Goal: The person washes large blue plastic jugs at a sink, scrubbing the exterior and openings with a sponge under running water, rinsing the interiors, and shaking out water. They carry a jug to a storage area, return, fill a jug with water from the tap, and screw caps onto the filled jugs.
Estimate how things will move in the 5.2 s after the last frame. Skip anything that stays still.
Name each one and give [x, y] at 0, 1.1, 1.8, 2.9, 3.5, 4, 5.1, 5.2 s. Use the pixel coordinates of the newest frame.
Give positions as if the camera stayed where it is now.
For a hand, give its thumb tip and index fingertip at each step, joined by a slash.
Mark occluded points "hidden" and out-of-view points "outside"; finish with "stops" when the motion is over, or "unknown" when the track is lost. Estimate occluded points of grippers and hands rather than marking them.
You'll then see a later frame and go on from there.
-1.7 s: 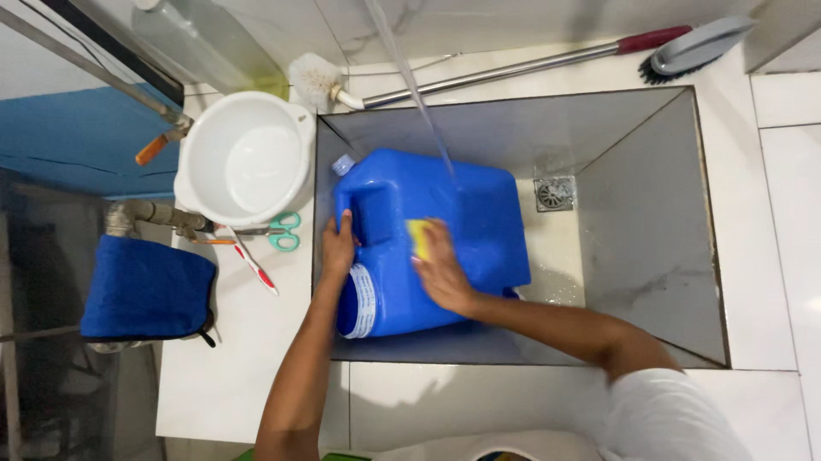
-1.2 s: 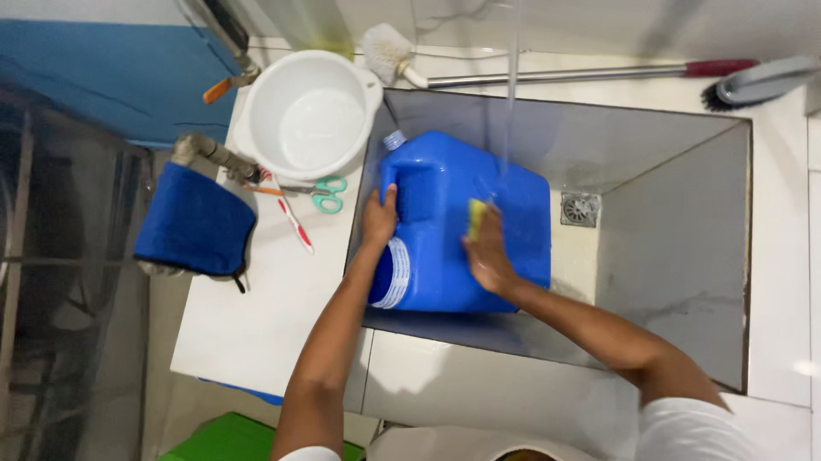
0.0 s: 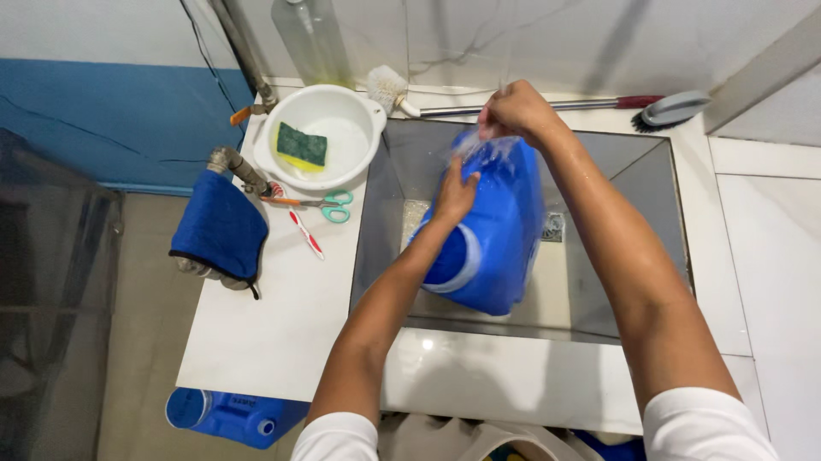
light blue plastic jug: [485, 224] [476, 229] [513, 220] [551, 244] [522, 245] [487, 264] [475, 261] [474, 257]
blue screw cap with white rim: [444, 255] [444, 255] [444, 255] [651, 229] [646, 243] [504, 164] [504, 109] [475, 129]
left hand: [484, 161]/[464, 136] [441, 200]/[428, 196] [524, 190]/[500, 176] [567, 234]/[563, 213] [507, 236]/[513, 219] [462, 270]/[461, 253] [448, 267]/[443, 250] [448, 265]/[443, 248]
right hand: [485, 106]/[478, 116] [489, 104]/[488, 113] [505, 81]/[509, 93] [599, 224]/[619, 193] [616, 258]/[598, 196] [509, 151]/[507, 161] [484, 156]/[473, 147] [488, 155]/[476, 146]

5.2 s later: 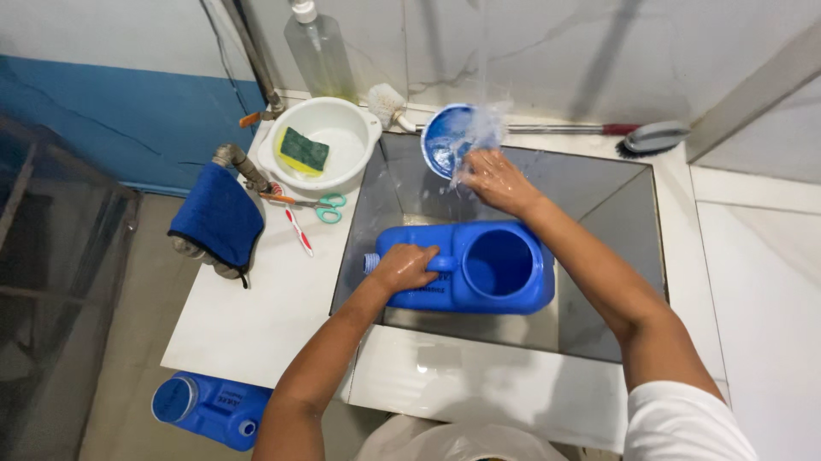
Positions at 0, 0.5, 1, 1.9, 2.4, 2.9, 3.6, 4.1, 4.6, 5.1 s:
light blue plastic jug: [462, 269] [483, 243] [476, 241] [497, 237] [482, 248] [421, 155] [327, 126] [343, 124] [351, 125] [422, 138]
blue screw cap with white rim: [457, 141] [673, 201] [712, 240] stops
left hand: [436, 275]/[433, 258] [456, 226]/[441, 212] [461, 200]/[452, 211] [496, 200]/[481, 174] [435, 234]/[438, 221] [333, 258]/[362, 257] [184, 274]/[228, 258] [191, 262]/[232, 247] [208, 258]/[241, 238] [126, 191]/[151, 132]
right hand: [478, 172]/[467, 163] [637, 194]/[643, 197] [483, 142]/[475, 147] [473, 131]/[470, 139] [454, 210]/[449, 178] outside outside unknown

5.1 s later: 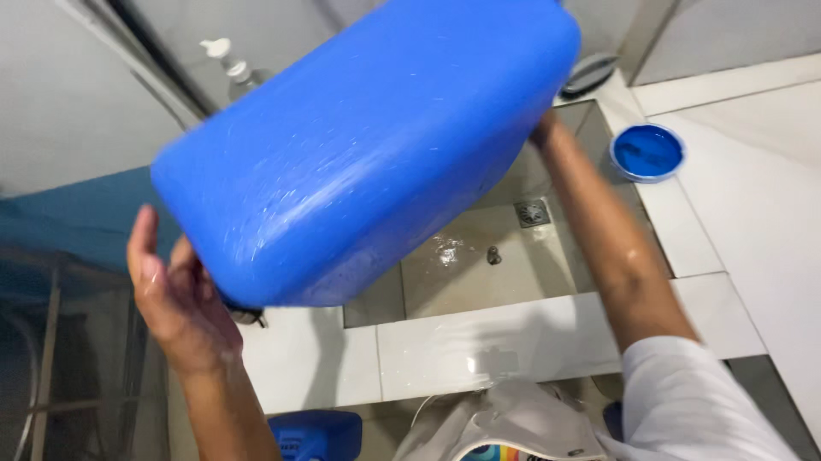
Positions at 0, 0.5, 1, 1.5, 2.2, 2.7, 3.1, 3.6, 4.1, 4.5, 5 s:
light blue plastic jug: [372, 154] [451, 128] [481, 126] [494, 206] [418, 232] [365, 239] [365, 222] [423, 217] [500, 227] [518, 233] [680, 98]
blue screw cap with white rim: [647, 152] [647, 152] [647, 152] [647, 152] [579, 145] [432, 146] [434, 120] [501, 130] [556, 178] [584, 205] hidden
right hand: [478, 41]/[457, 56] [484, 151]/[466, 164] [505, 144]/[485, 152] [514, 150]/[547, 115] [566, 176]/[556, 161] [438, 174]/[432, 167] [428, 170]/[423, 161] [501, 125]/[507, 108] [585, 138]/[582, 132] [561, 188]/[570, 156] [605, 214]/[660, 184]

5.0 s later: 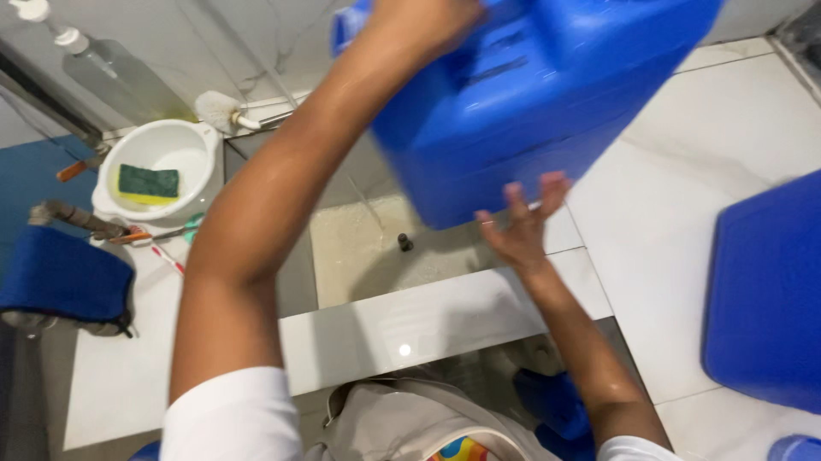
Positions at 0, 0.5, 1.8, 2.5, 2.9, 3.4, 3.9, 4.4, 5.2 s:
light blue plastic jug: [526, 90] [675, 95] [751, 60] stops
blue screw cap with white rim: [795, 451] [795, 451] [795, 451] outside outside outside outside outside outside
translucent inner lid: [795, 449] [795, 449] [795, 449] outside outside outside outside outside outside
right hand: [483, 200]/[522, 170] [544, 147]/[561, 114] [750, 412]/[738, 401] outside outside outside outside outside outside

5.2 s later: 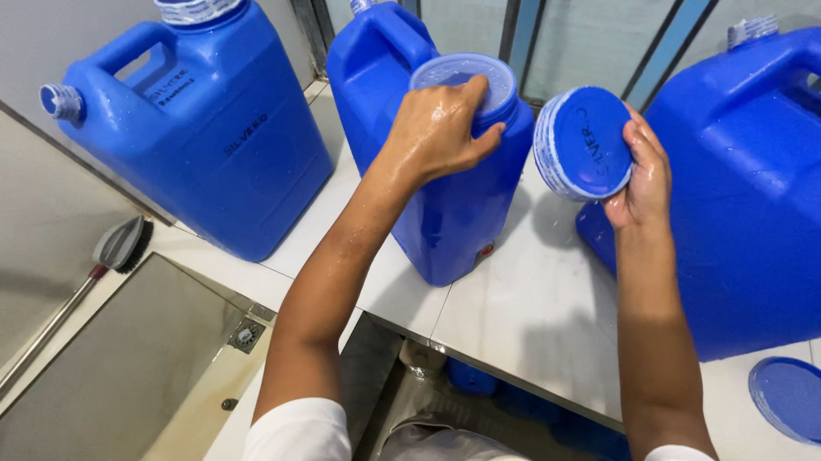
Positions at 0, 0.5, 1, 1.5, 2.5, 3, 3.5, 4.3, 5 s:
dark blue plastic jug: [436, 166] [436, 166] [436, 166] [436, 166] [436, 166] [436, 166] [436, 166] [429, 165] [468, 331]
blue screw cap with white rim: [585, 143] [466, 81] [458, 89] [468, 87] [458, 87] [442, 96] [430, 94] [418, 98] [418, 98]
left hand: [500, 129]/[472, 107] [445, 62]/[455, 52] [424, 62]/[426, 34] [405, 47]/[363, 30] [417, 74]/[377, 56] [469, 118]/[432, 77] [444, 132]/[422, 76] [408, 48]/[394, 46] [418, 217]/[420, 207]
right hand: [628, 120]/[611, 98] [508, 45]/[495, 29] [510, 54]/[495, 53] [564, 22]/[520, 58] [499, 39]/[475, 50] [447, 57]/[418, 54] [465, 49]/[438, 43] [505, 235]/[480, 237] [591, 407]/[553, 384]

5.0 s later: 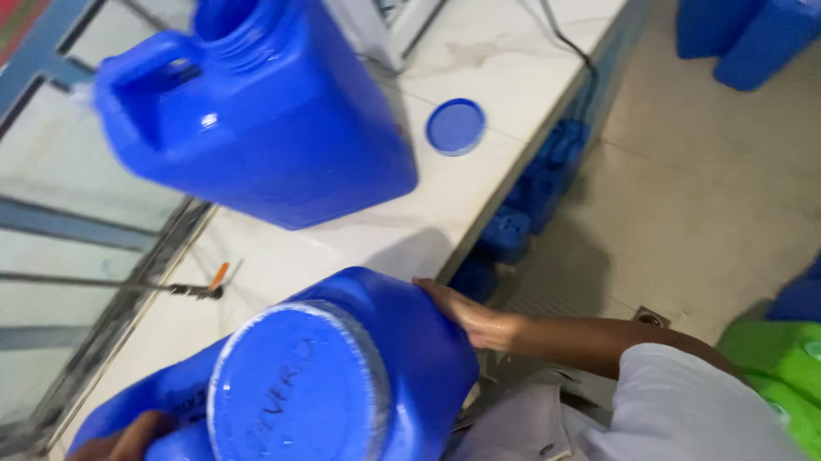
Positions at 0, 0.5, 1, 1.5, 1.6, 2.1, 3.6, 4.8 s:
light blue plastic jug: hidden hidden hidden hidden hidden hidden outside [55, 457]
blue screw cap with white rim: outside outside outside outside outside outside outside [102, 408]
dark blue plastic jug: [327, 378] [537, 352] [580, 361] [600, 290] [603, 278] outside hidden hidden
left hand: [184, 414]/[172, 411] [490, 337]/[483, 325] [607, 369]/[597, 353] [655, 291]/[642, 278] [663, 283]/[649, 270] outside outside [144, 313]/[158, 314]
right hand: [419, 283]/[404, 302] [587, 268]/[571, 279] [667, 308]/[673, 303] outside/[817, 366] outside outside [215, 313]/[227, 322] [274, 341]/[210, 334]

